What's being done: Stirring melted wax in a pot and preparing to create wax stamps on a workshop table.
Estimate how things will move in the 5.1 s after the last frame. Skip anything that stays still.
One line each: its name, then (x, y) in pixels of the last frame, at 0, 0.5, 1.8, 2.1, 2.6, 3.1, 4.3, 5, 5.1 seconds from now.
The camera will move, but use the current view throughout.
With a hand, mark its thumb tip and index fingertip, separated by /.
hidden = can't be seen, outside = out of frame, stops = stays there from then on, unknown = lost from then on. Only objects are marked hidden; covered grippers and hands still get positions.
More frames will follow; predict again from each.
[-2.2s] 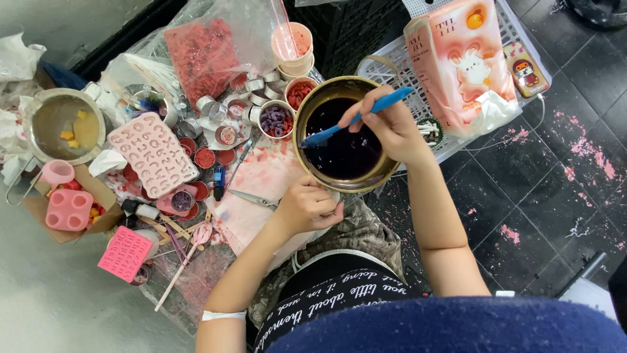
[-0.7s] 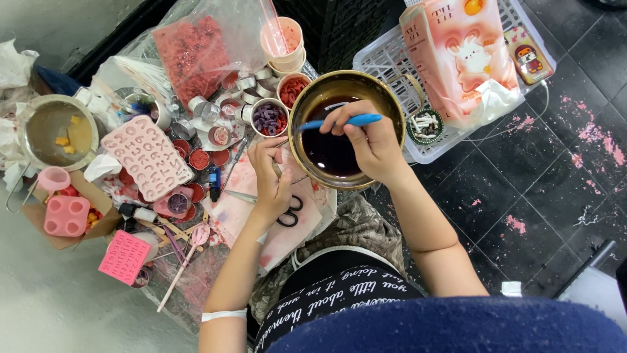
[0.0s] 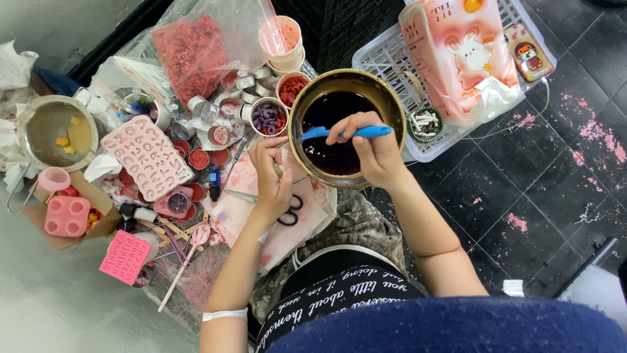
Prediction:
blue silicone spatula: (345, 132) (355, 145) (384, 158) (377, 156) (412, 148) (380, 141) (363, 143) stops
gold metal pot with two handles: (348, 128) (346, 130) (337, 128) (339, 130) (340, 131) (339, 130) (338, 128) stops
left hand: (290, 170)/(282, 159) (289, 171)/(280, 163) (306, 186)/(278, 161) (303, 183)/(284, 161) (302, 183)/(282, 161) (302, 183)/(283, 160) (301, 181)/(279, 158) stops
right hand: (354, 136)/(349, 131) (375, 147)/(357, 143) (400, 143)/(395, 155) (382, 159)/(388, 165) (442, 129)/(428, 147) (381, 140)/(388, 151) (379, 165)/(384, 158) (363, 170)/(380, 155) (363, 170)/(382, 157)

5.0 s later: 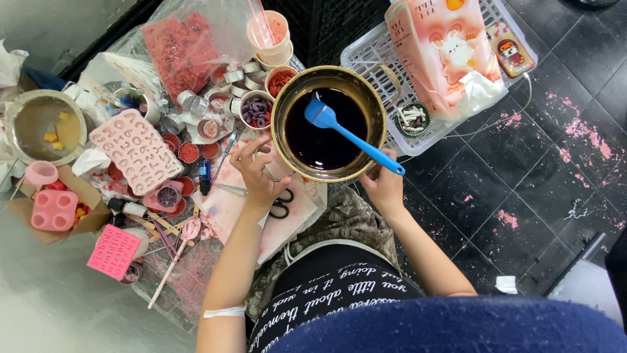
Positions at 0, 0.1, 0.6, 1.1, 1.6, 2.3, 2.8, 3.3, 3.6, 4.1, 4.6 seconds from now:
blue silicone spatula: (355, 139) (355, 139) (359, 137) (411, 129) (386, 111) (371, 101) (364, 91) (340, 104) (341, 119) (342, 113) (341, 114)
gold metal pot with two handles: (328, 124) (328, 125) (327, 126) (328, 124) (329, 127) (333, 127) (333, 128) (333, 127) (333, 129) (338, 130) (341, 131)
left hand: (291, 177)/(270, 156) (290, 178)/(270, 156) (292, 179)/(270, 157) (299, 179)/(280, 180) (298, 185)/(291, 194) (305, 188)/(301, 192) (307, 188)/(299, 194) (306, 189)/(299, 193) (301, 190)/(297, 192) (300, 190)/(287, 195) (299, 191)/(287, 194)
right hand: (357, 168)/(373, 153) (357, 168)/(375, 155) (402, 155)/(391, 146) (433, 115)/(448, 117) (383, 116)/(408, 113) (371, 99)/(394, 92) (364, 93)/(384, 86) (348, 104)/(361, 94) (354, 115)/(365, 106) (351, 110)/(358, 101) (354, 106)/(352, 103)

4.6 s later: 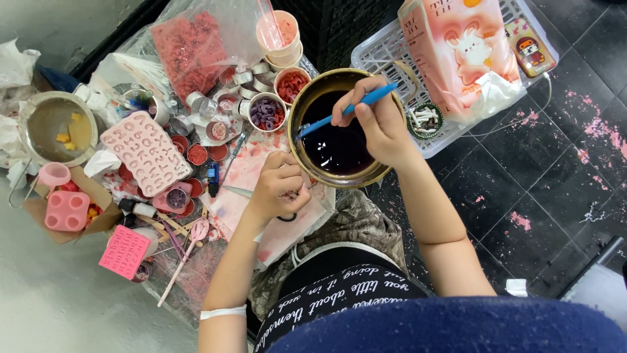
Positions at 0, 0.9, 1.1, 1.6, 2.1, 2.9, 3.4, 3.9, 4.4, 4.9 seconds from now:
blue silicone spatula: (346, 111) (346, 142) (343, 150) (385, 146) (343, 152) (388, 141) (417, 113) (408, 90) (393, 102) (407, 116)
left hand: (302, 188)/(290, 191) (304, 185)/(292, 190) (321, 183)/(300, 188) (321, 182)/(299, 190) (324, 183)/(303, 189) (327, 181)/(306, 191) (325, 181)/(305, 183) (325, 180)/(307, 183) (323, 180)/(302, 186) (323, 180)/(302, 194)
right hand: (360, 103)/(358, 100) (357, 152)/(351, 144) (352, 160)/(347, 153) (403, 147)/(384, 146) (345, 169)/(344, 156) (405, 139)/(403, 146) (423, 110)/(449, 96) (422, 87)/(421, 78) (397, 106)/(399, 96) (409, 108)/(414, 104)

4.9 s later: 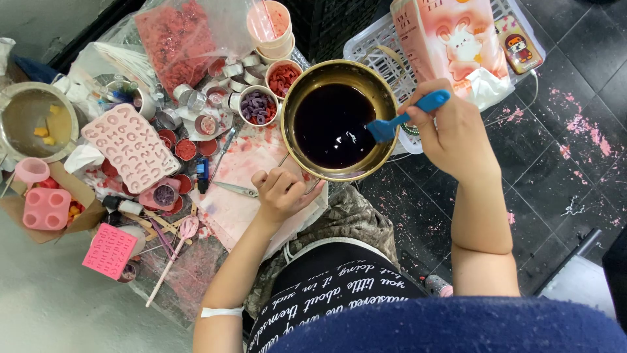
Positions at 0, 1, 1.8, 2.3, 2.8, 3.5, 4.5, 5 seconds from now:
blue silicone spatula: (407, 116) (370, 136) (399, 125) (398, 95) (387, 80) (360, 77) (392, 136) (414, 128)
left hand: (321, 179)/(299, 194) (323, 190)/(306, 185) (322, 190)/(303, 185) (321, 190)/(307, 193) (314, 191)/(307, 195) (314, 193)/(306, 196) (317, 189)/(305, 190) (327, 193)/(317, 189)
right hand: (409, 108)/(414, 104) (393, 161)/(392, 147) (428, 129)/(418, 134) (401, 93)/(418, 88) (391, 77)/(401, 71) (367, 71)/(373, 64) (416, 141)/(401, 149) (440, 119)/(441, 117)

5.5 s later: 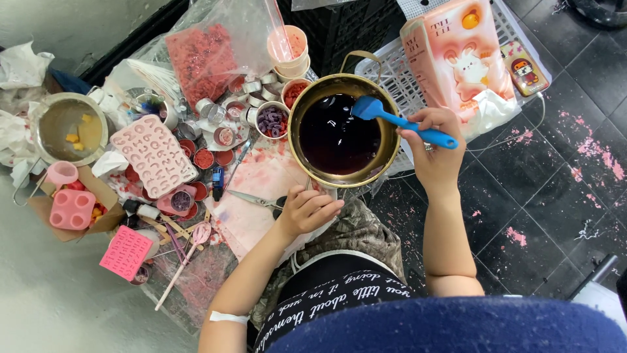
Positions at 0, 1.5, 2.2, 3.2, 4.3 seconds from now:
blue silicone spatula: (404, 123) (403, 118) (392, 107) (383, 117) (386, 152)
left hand: (339, 206)/(341, 203) (339, 202)/(331, 204) (337, 200)/(325, 207) stops
right hand: (403, 128)/(423, 126) (404, 121)/(422, 115) (397, 113)/(406, 107) (391, 125)/(404, 117) (404, 152)/(406, 157)

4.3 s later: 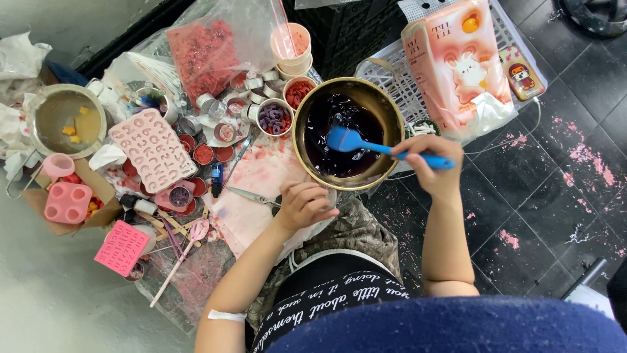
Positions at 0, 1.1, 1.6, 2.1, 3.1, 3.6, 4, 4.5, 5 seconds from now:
blue silicone spatula: (390, 151) (418, 122) (413, 106) (417, 111) (416, 101) (425, 117) (415, 102) (393, 128) (374, 150)
left hand: (340, 209)/(325, 201) (360, 212)/(362, 203) (358, 218)/(363, 208) (359, 216)/(361, 206) (356, 218)/(358, 210) stops
right hand: (407, 152)/(410, 157) (431, 121)/(444, 117) (427, 102)/(439, 96) (430, 107)/(441, 102) (431, 94)/(443, 86) (438, 112)/(453, 106) (429, 96)/(439, 90) (411, 125)/(422, 120) (386, 111)/(399, 96)

